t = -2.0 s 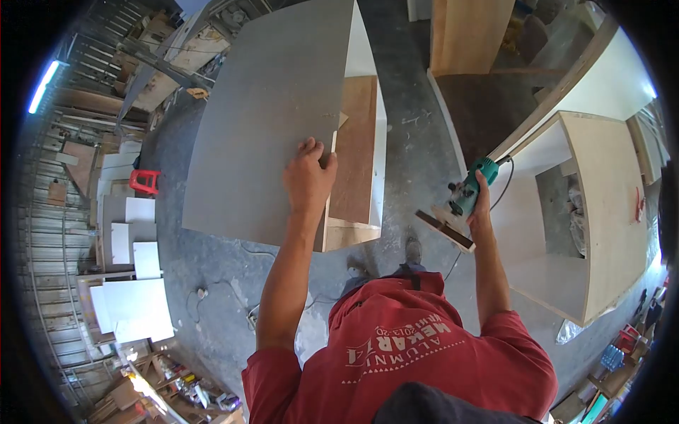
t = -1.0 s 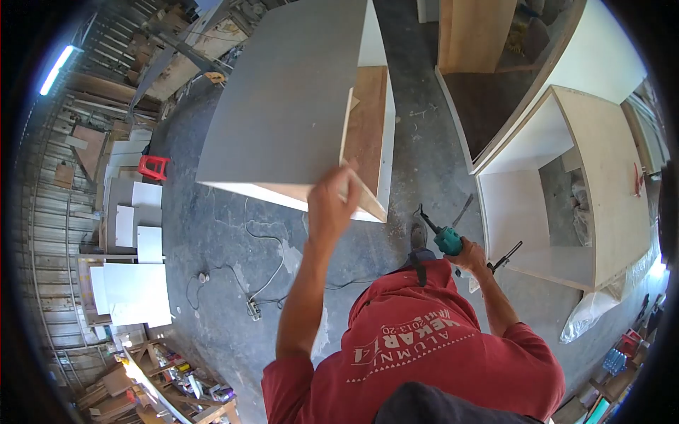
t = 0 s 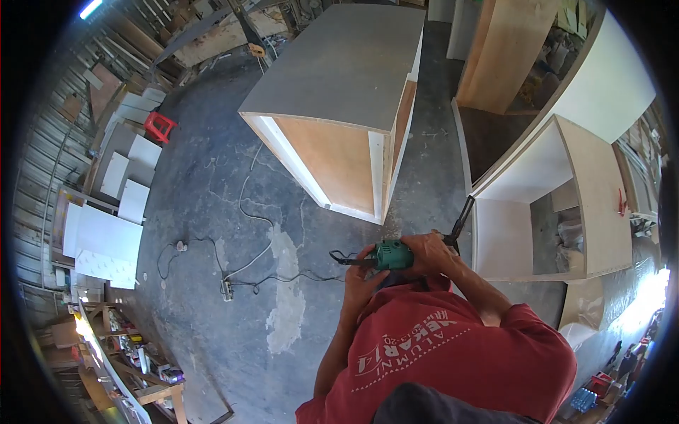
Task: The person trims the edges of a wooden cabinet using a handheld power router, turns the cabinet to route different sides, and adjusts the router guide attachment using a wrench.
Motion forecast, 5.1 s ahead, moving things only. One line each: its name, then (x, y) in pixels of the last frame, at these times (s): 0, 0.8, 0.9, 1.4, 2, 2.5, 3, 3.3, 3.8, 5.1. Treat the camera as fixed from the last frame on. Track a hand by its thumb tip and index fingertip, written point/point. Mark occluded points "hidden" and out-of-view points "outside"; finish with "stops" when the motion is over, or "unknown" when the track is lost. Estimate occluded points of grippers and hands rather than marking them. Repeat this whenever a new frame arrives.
teal handheld power router with guide and cord: (407, 254) (452, 169) (455, 162) (459, 160) (464, 158) (456, 171) (448, 172) (423, 174) (414, 173) (403, 86)
left hand: (388, 273)/(370, 244) (429, 193)/(421, 177) (422, 179)/(422, 172) (394, 103)/(385, 90) (386, 131)/(380, 114) (387, 122)/(386, 110) (420, 184)/(421, 178) (399, 167)/(408, 150) (391, 159)/(395, 147) (337, 104)/(318, 93)
right hand: (402, 271)/(404, 246) (454, 181)/(449, 159) (458, 172)/(452, 152) (460, 170)/(454, 149) (464, 167)/(461, 150) (459, 180)/(455, 162) (450, 185)/(446, 155) (424, 203)/(418, 168) (418, 205)/(410, 167) (387, 79)/(402, 74)

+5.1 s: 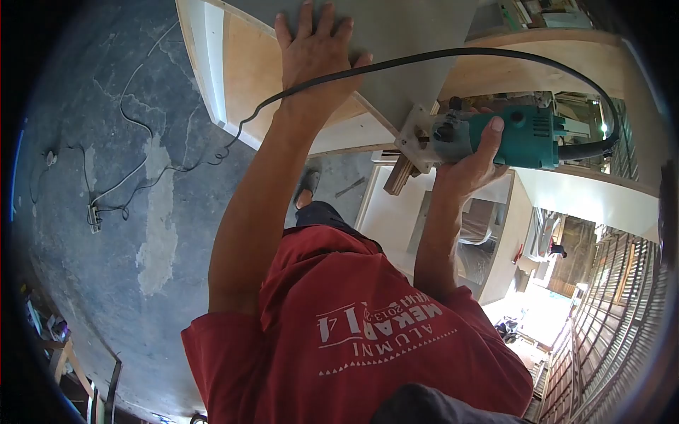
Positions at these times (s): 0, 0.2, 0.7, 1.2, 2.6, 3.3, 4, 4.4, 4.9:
teal handheld power router with guide and cord: (496, 138) (497, 135) (501, 101) (502, 117) (503, 99) (513, 154) (479, 177) (485, 163) (511, 151)
left hand: (364, 54)/(345, 16) (366, 53)/(345, 16) (359, 54)/(348, 19) (365, 49)/(346, 13) (362, 52)/(351, 17) (423, 123)/(428, 105) (484, 206)/(500, 159) (441, 143)/(454, 105) (440, 88)/(442, 71)
right hand: (494, 120)/(497, 113) (495, 118)/(497, 109) (500, 83)/(505, 82) (497, 98)/(501, 94) (499, 79)/(508, 78) (497, 150)/(510, 137) (451, 188)/(474, 158) (473, 170)/(481, 143) (511, 147)/(505, 133)

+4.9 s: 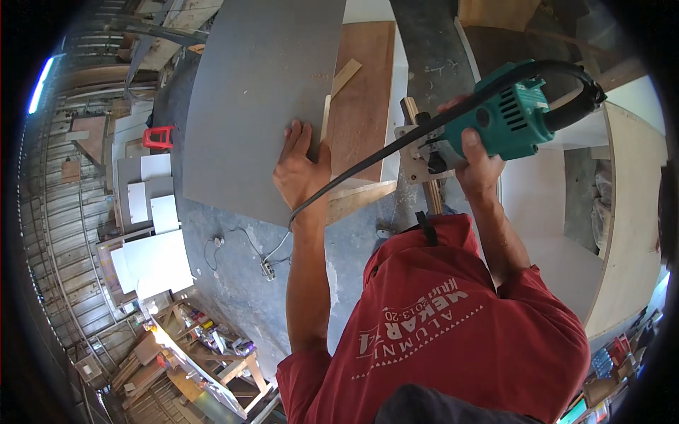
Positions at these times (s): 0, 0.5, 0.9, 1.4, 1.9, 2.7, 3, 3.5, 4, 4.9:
teal handheld power router with guide and cord: (486, 125) (463, 105) (399, 107) (284, 90) (287, 93) (298, 94) (288, 99) (289, 96) (288, 99) (246, 115)
left hand: (320, 143)/(307, 126) (316, 240)/(273, 208) (232, 224)/(198, 189) (212, 166)/(189, 155) (217, 163)/(199, 151) (219, 169)/(204, 157) (222, 168)/(206, 156) (219, 178)/(205, 166) (219, 184)/(212, 173) (210, 227)/(202, 215)
right hand: (461, 130)/(462, 98) (499, 87)/(472, 70) (388, 80)/(402, 66) (259, 92)/(284, 61) (266, 92)/(290, 68) (270, 93)/(300, 56) (261, 96)/(288, 64) (261, 96)/(287, 59) (258, 98)/(286, 60) (223, 115)/(233, 85)

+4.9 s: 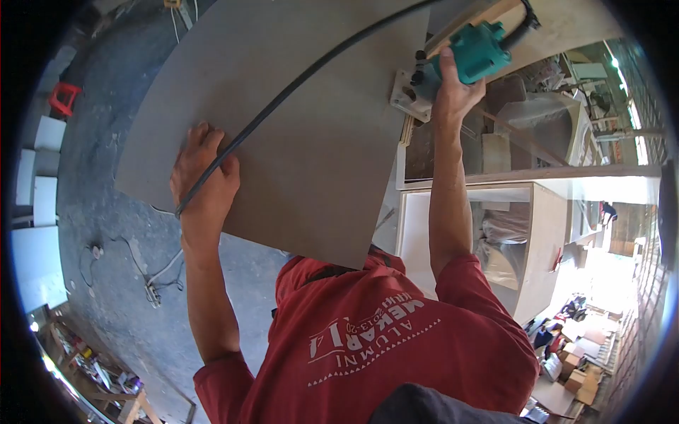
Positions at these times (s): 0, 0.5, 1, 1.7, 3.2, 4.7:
teal handheld power router with guide and cord: (458, 64) (524, 89) (516, 106) (483, 104) (490, 111) (497, 112)
left hand: (222, 151)/(216, 130) (400, 140)/(394, 100) (412, 76)/(406, 59) (400, 80)/(398, 58) (385, 175)/(388, 144) (66, 214)/(67, 198)
right hand: (447, 49)/(459, 43) (507, 79)/(514, 79) (504, 104)/(508, 98) (478, 108)/(480, 98) (480, 107)/(484, 103) (499, 103)/(494, 97)

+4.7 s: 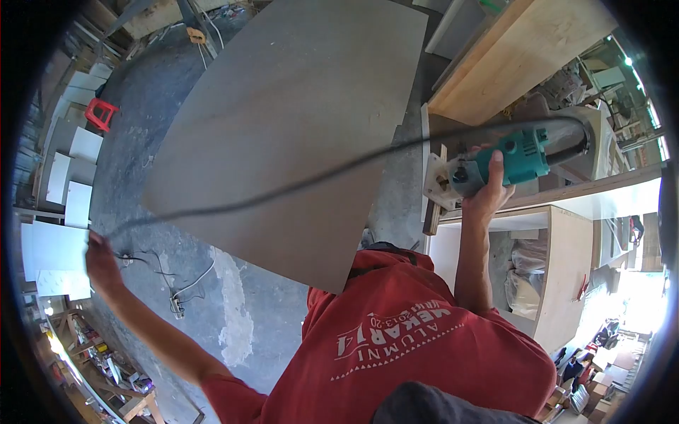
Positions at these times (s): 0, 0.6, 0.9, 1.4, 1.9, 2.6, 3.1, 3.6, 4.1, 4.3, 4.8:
teal handheld power router with guide and cord: (494, 165) (446, 99) (442, 93) (441, 89) (435, 64) (498, 113) (492, 104) (475, 117) (467, 168) (459, 181) (436, 270)
left hand: (90, 243)/(92, 229) (149, 121)/(152, 129) (164, 116)/(160, 124) (173, 115)/(167, 125) (173, 115)/(166, 127) (327, 166)/(327, 146) (389, 121)/(379, 103) (455, 143)/(446, 104) (473, 184)/(475, 146) (463, 200)/(464, 163) (424, 305)/(427, 281)
right hand: (495, 154)/(492, 146) (435, 85)/(450, 79) (429, 79)/(441, 72) (425, 76)/(441, 69) (422, 52)/(436, 47) (483, 103)/(493, 101) (479, 101)/(485, 98) (468, 125)/(475, 107) (455, 188)/(454, 158) (450, 201)/(447, 168) (425, 282)/(431, 252)

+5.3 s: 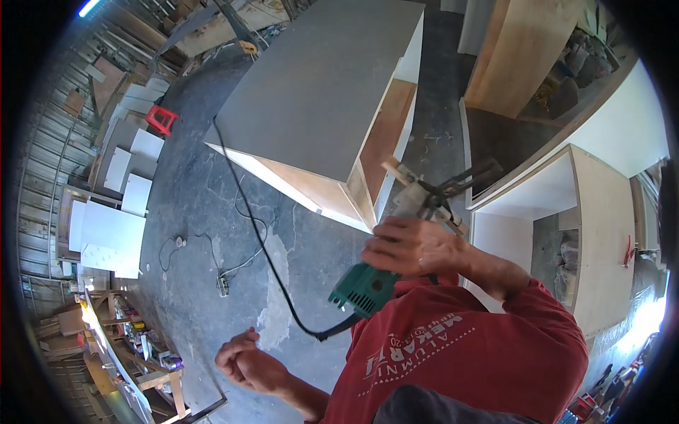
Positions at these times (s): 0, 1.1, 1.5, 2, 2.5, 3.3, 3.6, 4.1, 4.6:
teal handheld power router with guide and cord: (387, 260) (333, 322) (336, 321) (347, 289) (353, 311) (356, 301) (394, 269) (461, 213) (456, 185)
left hand: (234, 359)/(237, 343) (289, 340)/(301, 323) (295, 342)/(300, 320) (360, 363)/(344, 329) (300, 354)/(300, 331) (306, 332)/(313, 307) (299, 247)/(284, 222) (329, 172)/(288, 171) (293, 151)/(262, 156)
right hand: (384, 260)/(367, 249) (329, 328)/(316, 327) (333, 324)/(319, 325) (350, 294)/(330, 265) (359, 319)/(331, 295) (365, 306)/(344, 279) (388, 286)/(386, 242) (443, 231)/(455, 193) (445, 200)/(449, 165)

